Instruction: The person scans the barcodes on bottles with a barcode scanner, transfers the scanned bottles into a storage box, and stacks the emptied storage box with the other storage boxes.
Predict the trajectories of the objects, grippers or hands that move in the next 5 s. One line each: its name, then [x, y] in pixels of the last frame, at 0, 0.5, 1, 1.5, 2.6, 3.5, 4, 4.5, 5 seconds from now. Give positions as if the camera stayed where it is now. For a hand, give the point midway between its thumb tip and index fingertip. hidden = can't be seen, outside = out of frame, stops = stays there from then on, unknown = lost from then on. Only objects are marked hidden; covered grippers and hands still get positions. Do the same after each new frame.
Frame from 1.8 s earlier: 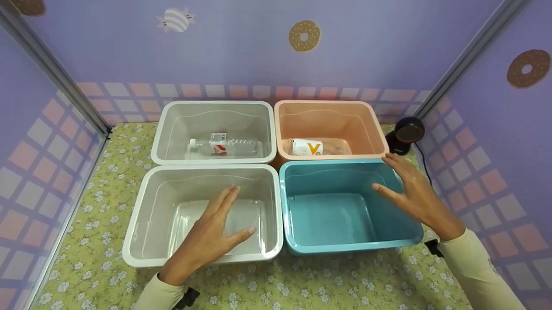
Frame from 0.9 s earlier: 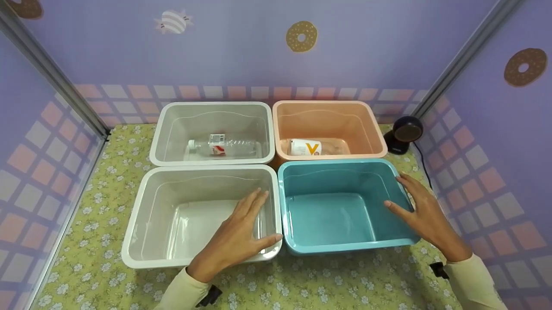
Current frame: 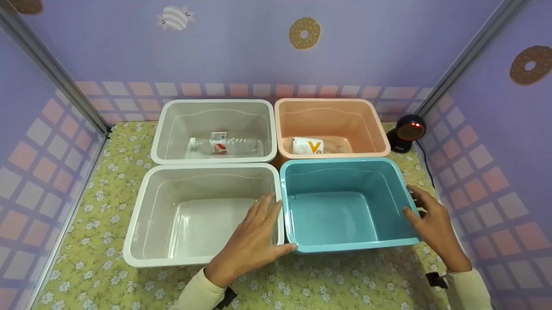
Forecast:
teal plastic storage box: [347, 203] [349, 203] [359, 204] [362, 203] [364, 203] [365, 203] [368, 205] [372, 203] [375, 198]
left hand: [286, 218] [292, 222] [304, 222] [321, 219] [313, 221] [312, 221] [315, 222] [315, 221] [314, 215]
right hand: [401, 192] [404, 194] [414, 193] [417, 194] [423, 197] [423, 198] [428, 201] [437, 198] [443, 197]

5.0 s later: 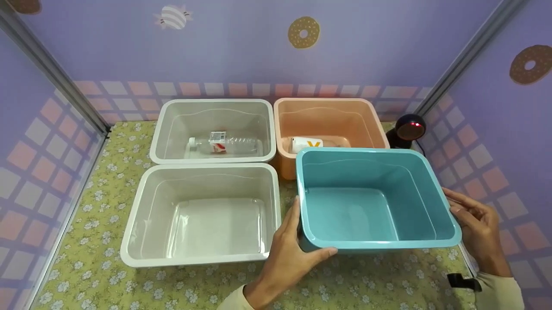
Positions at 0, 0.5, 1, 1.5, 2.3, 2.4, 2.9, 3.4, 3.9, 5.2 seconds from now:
teal plastic storage box: [374, 198] [375, 191] [377, 190] [377, 189] [373, 182] [372, 180] [357, 182] [325, 181] [304, 180] [254, 178]
left hand: [313, 215] [310, 206] [307, 200] [299, 198] [286, 190] [285, 189] [268, 192] [235, 194] [213, 195] [156, 200]
right hand: [443, 196] [447, 190] [454, 189] [461, 188] [467, 184] [468, 182] [454, 182] [422, 178] [403, 176] [353, 171]

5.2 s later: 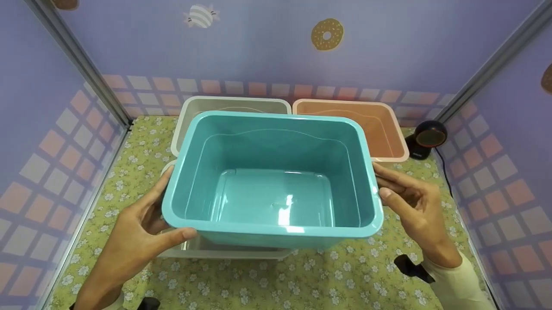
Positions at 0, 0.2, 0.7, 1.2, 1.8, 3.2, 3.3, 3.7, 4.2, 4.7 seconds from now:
teal plastic storage box: [275, 177] [268, 177] [251, 177] [237, 175] [217, 175] [215, 187] [215, 188] [217, 192] [219, 196] [219, 198]
left hand: [180, 193] [175, 193] [157, 194] [140, 193] [121, 196] [130, 208] [131, 208] [136, 211] [140, 214] [142, 214]
right hand: [374, 176] [368, 175] [351, 174] [336, 174] [316, 178] [300, 187] [300, 188] [297, 192] [296, 197] [294, 199]

